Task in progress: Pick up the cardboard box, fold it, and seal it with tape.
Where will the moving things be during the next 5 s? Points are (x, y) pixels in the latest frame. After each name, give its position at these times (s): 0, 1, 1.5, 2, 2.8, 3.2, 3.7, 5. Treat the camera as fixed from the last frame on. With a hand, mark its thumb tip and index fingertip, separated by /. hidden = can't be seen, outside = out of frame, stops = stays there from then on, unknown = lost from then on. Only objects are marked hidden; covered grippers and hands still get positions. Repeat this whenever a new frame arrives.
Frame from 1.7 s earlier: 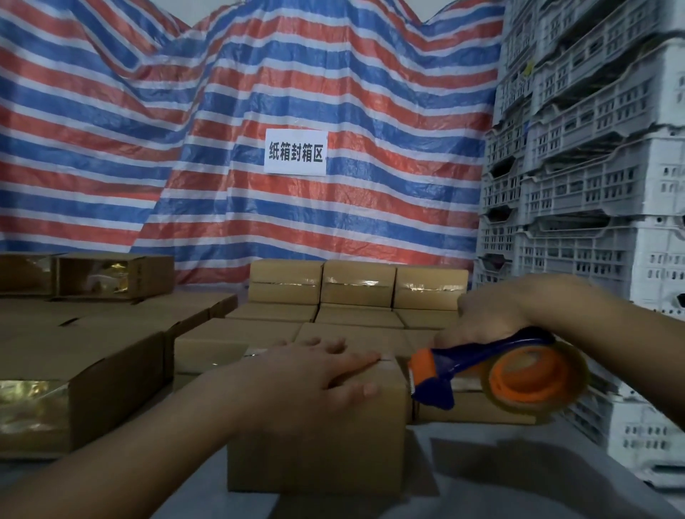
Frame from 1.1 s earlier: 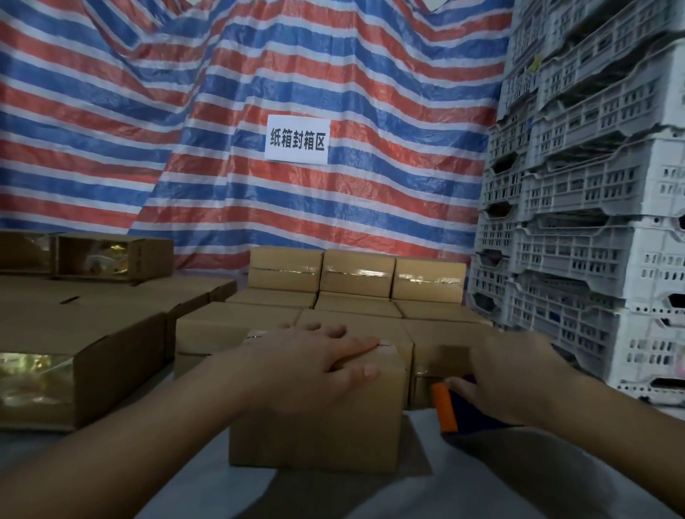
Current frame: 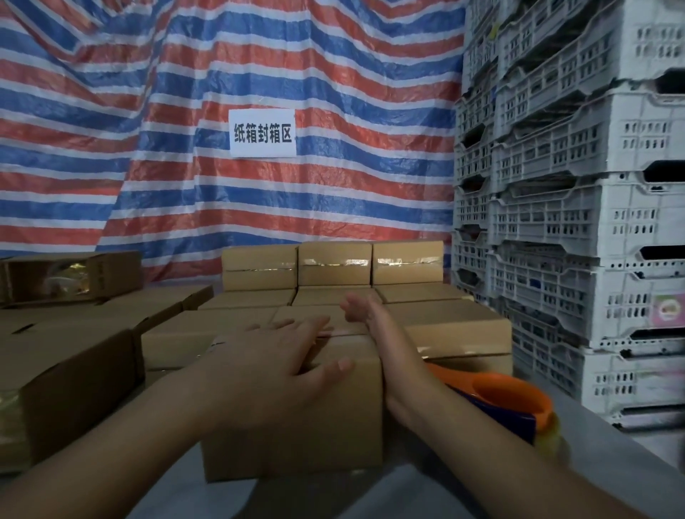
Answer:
taped brown cardboard box: (294, 407) (295, 378) (272, 227) (258, 266) (250, 272) stops
brown cardboard box: (73, 277) (73, 277) (73, 277) (73, 277) (73, 277) (73, 277) (73, 277) (63, 266)
left hand: (350, 365)/(340, 314) (213, 365)/(215, 339) (231, 205)/(221, 209) (225, 230)/(215, 244) (209, 261)/(212, 268) (136, 289)/(134, 302) outside (31, 274)/(32, 260)
right hand: (362, 297)/(338, 296) (318, 397)/(351, 309) (288, 202)/(308, 219) (281, 242)/(277, 253) (277, 269)/(274, 275) (231, 253)/(231, 257) (100, 282)/(105, 304) (79, 236)/(85, 244)

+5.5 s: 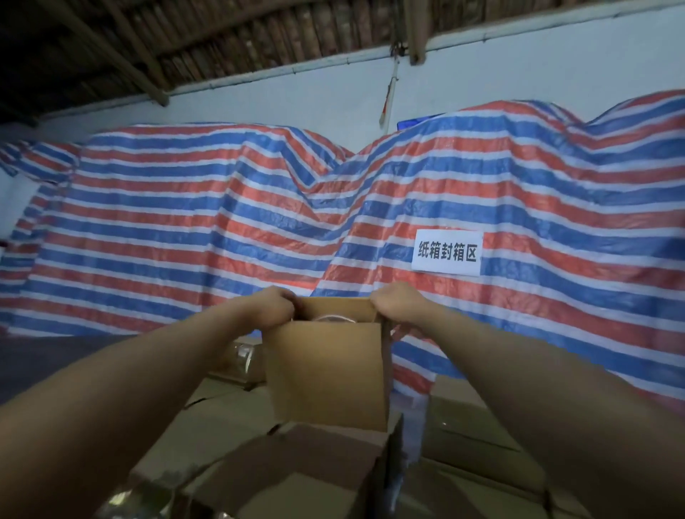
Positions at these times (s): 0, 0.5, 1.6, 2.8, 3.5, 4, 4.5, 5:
brown cardboard box: (329, 364) (501, 355) outside outside outside outside outside outside
left hand: (293, 308)/(309, 311) (420, 221)/(467, 251) (550, 475)/outside outside/(533, 480) outside outside outside outside
right hand: (373, 299)/(373, 315) (571, 263)/(571, 282) outside outside outside outside outside outside

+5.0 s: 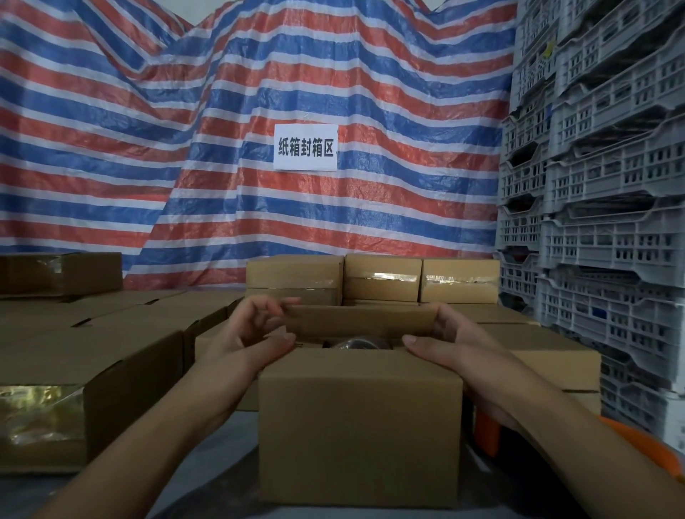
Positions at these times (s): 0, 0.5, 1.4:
left hand: (291, 338)/(293, 318) (284, 335)/(300, 328) (390, 390)/(384, 330)
right hand: (405, 345)/(399, 317) (400, 339)/(384, 329) (396, 329)/(382, 333)

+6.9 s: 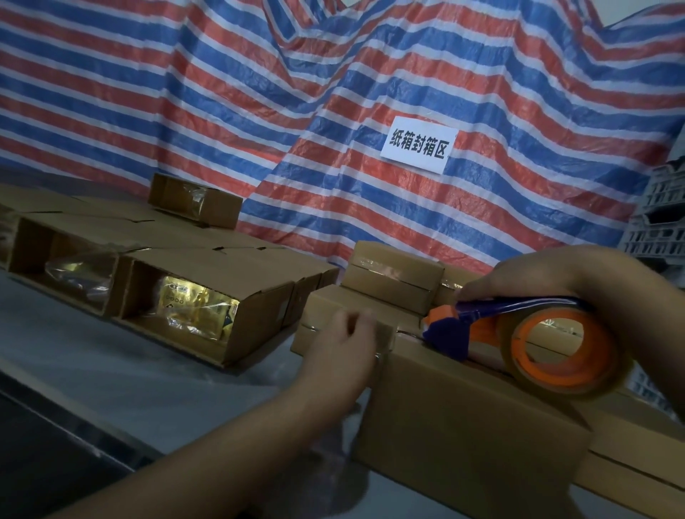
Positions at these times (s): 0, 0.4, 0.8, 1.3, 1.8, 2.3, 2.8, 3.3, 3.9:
blue and orange tape dispenser: hidden hidden hidden (626, 390) (662, 403) (656, 460) outside outside outside
brown cardboard box: hidden (470, 435) (472, 436) (470, 435) (464, 434) (462, 434) (457, 437) (459, 443) (467, 447)

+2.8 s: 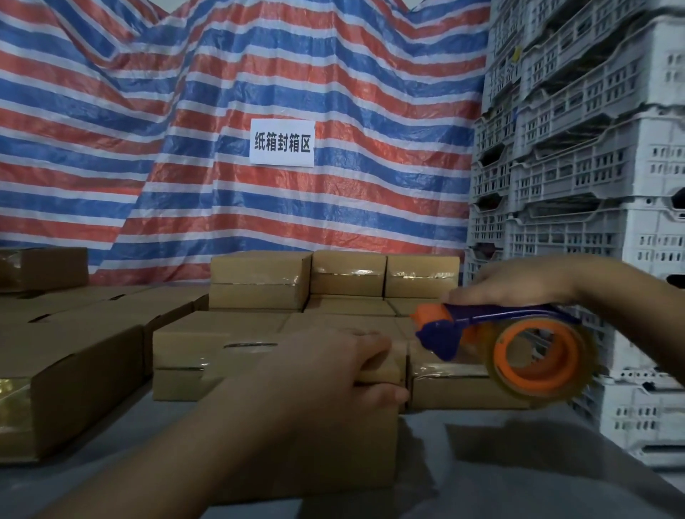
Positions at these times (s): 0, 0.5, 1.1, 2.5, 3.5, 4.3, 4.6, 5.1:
blue and orange tape dispenser: (505, 347) (483, 419) (488, 437) (452, 406) stops
brown cardboard box: (303, 423) (300, 428) (299, 429) (301, 415) (379, 273) (351, 286) (355, 280) (355, 280)
left hand: (406, 390)/(393, 349) (410, 389)/(397, 347) (413, 386)/(407, 335) (242, 390)/(244, 364) (360, 281)/(334, 222) (322, 264)/(311, 250) (282, 254)/(271, 274) (69, 247)/(57, 273)
right hand: (435, 293)/(473, 325) (418, 383)/(446, 373) (423, 347)/(456, 363) (351, 391)/(363, 341) (396, 237)/(410, 264) (381, 250)/(377, 265) (359, 240)/(367, 246) (191, 247)/(209, 273)

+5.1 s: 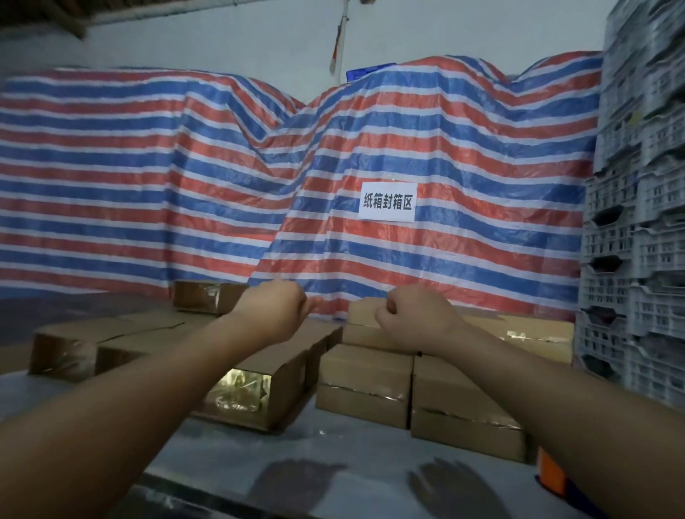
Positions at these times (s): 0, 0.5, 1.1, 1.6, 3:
brown cardboard box: (209, 297) (209, 297) (212, 297) (221, 288) (386, 285)
left hand: (315, 299)/(305, 314) (207, 296)/(205, 299) (235, 296)/(230, 300) (238, 263)/(239, 271) (350, 200)/(363, 227)
right hand: (380, 305)/(394, 324) (264, 306)/(269, 315) (265, 315)/(263, 309) (251, 305)/(245, 289) (424, 258)/(447, 240)

